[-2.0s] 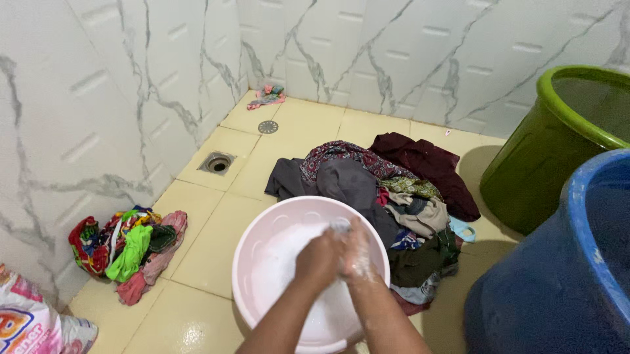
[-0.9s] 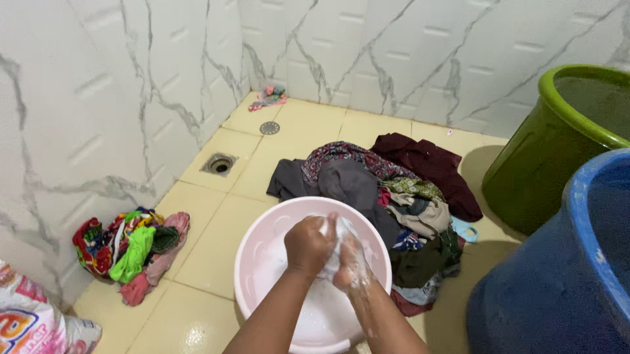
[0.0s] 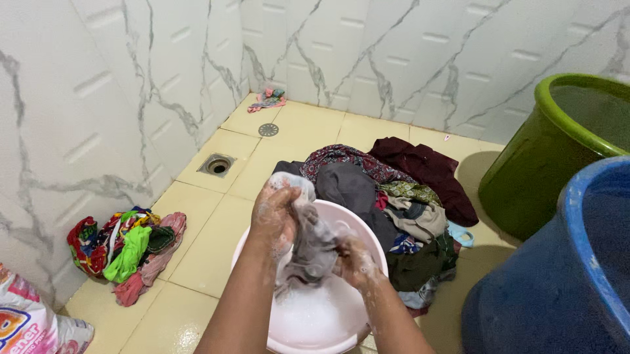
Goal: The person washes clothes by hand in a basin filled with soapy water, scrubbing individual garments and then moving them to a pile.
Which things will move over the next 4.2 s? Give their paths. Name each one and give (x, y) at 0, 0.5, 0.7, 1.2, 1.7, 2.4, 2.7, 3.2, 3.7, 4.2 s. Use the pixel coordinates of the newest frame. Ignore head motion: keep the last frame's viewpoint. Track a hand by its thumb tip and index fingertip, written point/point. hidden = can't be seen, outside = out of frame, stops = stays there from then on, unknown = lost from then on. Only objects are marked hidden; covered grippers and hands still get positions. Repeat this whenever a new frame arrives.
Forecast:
multicolored tie-dye garment: (310, 241) (314, 263) (314, 261) (329, 239) (315, 254) (322, 251) (322, 252) (327, 263) (323, 263) (316, 263)
left hand: (294, 189)/(287, 177) (305, 236)/(303, 215) (331, 236)/(324, 212) (326, 258)/(321, 253) (309, 225)/(318, 218) (315, 228)/(309, 215) (300, 225)/(300, 221) (323, 248)/(324, 225) (318, 235)/(319, 229) (299, 234)/(297, 232)
right hand: (341, 241)/(335, 244) (332, 234)/(329, 227) (329, 230)/(326, 226) (347, 218)/(344, 209) (334, 225)/(341, 199) (342, 223)/(334, 215) (338, 226)/(328, 224) (346, 222)/(337, 219) (330, 242)/(324, 242) (325, 245)/(322, 246)

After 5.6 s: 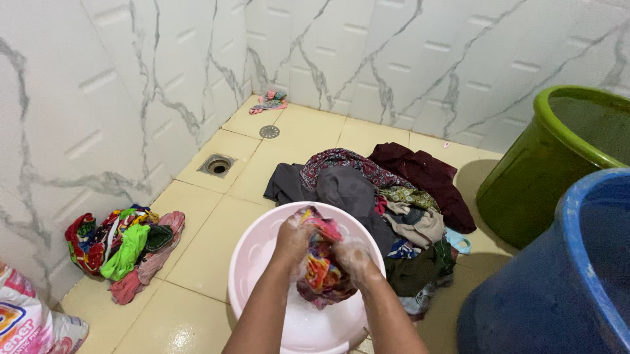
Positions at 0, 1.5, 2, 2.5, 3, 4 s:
multicolored tie-dye garment: (322, 264) (316, 259) (324, 258) (323, 262) (321, 240) (307, 244)
left hand: (313, 229)/(317, 219) (309, 235)/(305, 225) (319, 227)/(320, 233) (314, 250)/(312, 244) (297, 178)/(303, 169) (302, 195)/(300, 193)
right hand: (331, 244)/(324, 244) (334, 228)/(321, 225) (338, 227)/(325, 223) (333, 231)/(324, 227) (336, 253)/(329, 253) (343, 238)/(336, 242)

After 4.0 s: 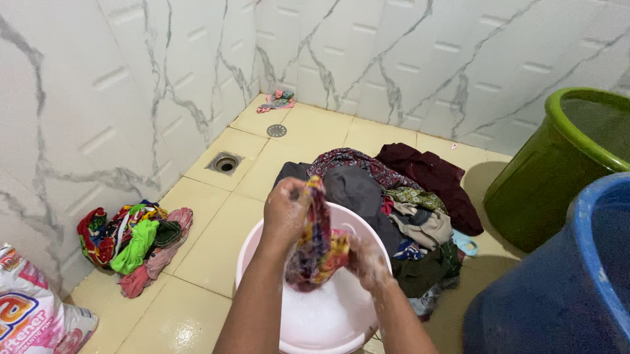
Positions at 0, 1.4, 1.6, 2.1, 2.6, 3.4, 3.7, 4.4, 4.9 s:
multicolored tie-dye garment: (315, 244) (321, 259) (323, 252) (323, 264) (325, 258) (327, 263) (315, 266) (320, 266) (330, 258)
left hand: (312, 195)/(309, 193) (321, 226)/(322, 218) (321, 218)/(322, 208) (320, 234)/(321, 231) (324, 235)/(324, 221) (328, 255)/(326, 246) (300, 234)/(301, 230) (314, 238)/(313, 230) (332, 243)/(330, 226)
right hand: (350, 239)/(343, 242) (327, 249)/(329, 240) (333, 246)/(329, 242) (345, 220)/(340, 219) (350, 222)/(339, 220) (349, 229)/(335, 226) (322, 249)/(312, 242) (323, 240)/(315, 237) (346, 226)/(337, 221)

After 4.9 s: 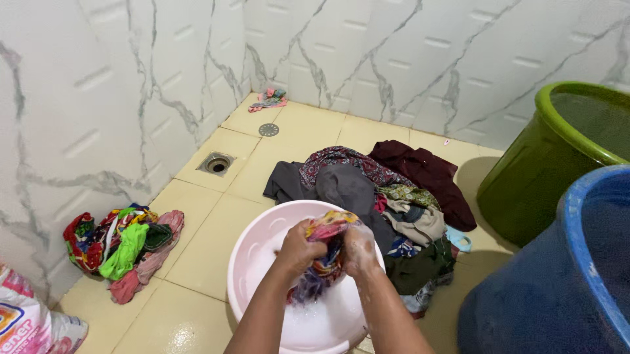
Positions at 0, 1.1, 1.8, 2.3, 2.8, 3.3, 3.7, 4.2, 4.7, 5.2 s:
multicolored tie-dye garment: (321, 258) (315, 257) (317, 240) (308, 252) (309, 250) (306, 270) (314, 259) (296, 273) (312, 265) (306, 266)
left hand: (322, 243)/(320, 226) (305, 230)/(309, 224) (288, 169)/(302, 175) (297, 201)/(302, 191) (315, 212)/(308, 209) (312, 212)/(306, 214) (377, 253)/(368, 247) (366, 243)/(354, 243) (369, 263)/(367, 255) (363, 255)/(354, 254)
right hand: (337, 225)/(327, 221) (345, 216)/(325, 215) (336, 244)/(323, 246) (325, 229)/(314, 217) (335, 208)/(316, 209) (329, 226)/(311, 237) (371, 229)/(340, 222) (351, 222)/(330, 225) stops

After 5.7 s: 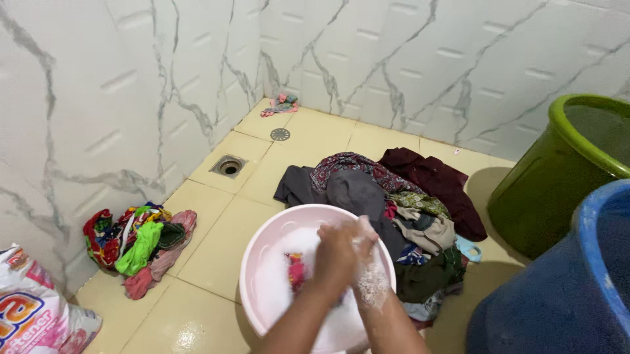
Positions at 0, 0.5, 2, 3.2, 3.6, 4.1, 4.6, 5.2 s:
multicolored tie-dye garment: (303, 273) (300, 276) (323, 264) (328, 257) (307, 282) (325, 279) (324, 261) (330, 248)
left hand: (374, 246)/(369, 237) (347, 247)/(343, 242) (369, 274)/(369, 267) (361, 259)/(355, 251) (351, 266)/(346, 258) (340, 256)/(332, 235) (332, 207)/(333, 205) (327, 272)/(329, 264)
right hand: (368, 221)/(338, 225) (359, 224)/(333, 229) (352, 235)/(337, 243) (346, 225)/(336, 222) (350, 230)/(337, 227) (343, 245)/(331, 234) (325, 276)/(318, 270) (366, 212)/(353, 210)

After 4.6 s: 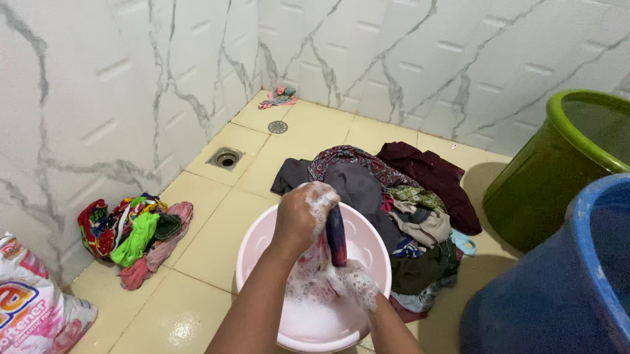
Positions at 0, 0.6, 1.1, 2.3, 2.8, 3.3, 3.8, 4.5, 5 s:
multicolored tie-dye garment: (323, 251) (329, 239) (323, 257) (333, 253) (317, 255) (309, 253) (312, 255) (323, 243) (311, 246)
left hand: (331, 197)/(332, 195) (325, 263)/(327, 255) (363, 265)/(363, 257) (330, 230)/(333, 227) (349, 260)/(355, 254) (356, 244)/(360, 242) (357, 239)/(358, 231) (318, 209)/(320, 215) (291, 207)/(296, 216)
right hand: (323, 266)/(316, 261) (364, 204)/(351, 202) (362, 230)/(348, 227) (340, 239)/(330, 235) (341, 238)/(328, 236) (348, 230)/(334, 231) (354, 223)/(338, 225) (336, 226)/(334, 217) (338, 212)/(339, 213)

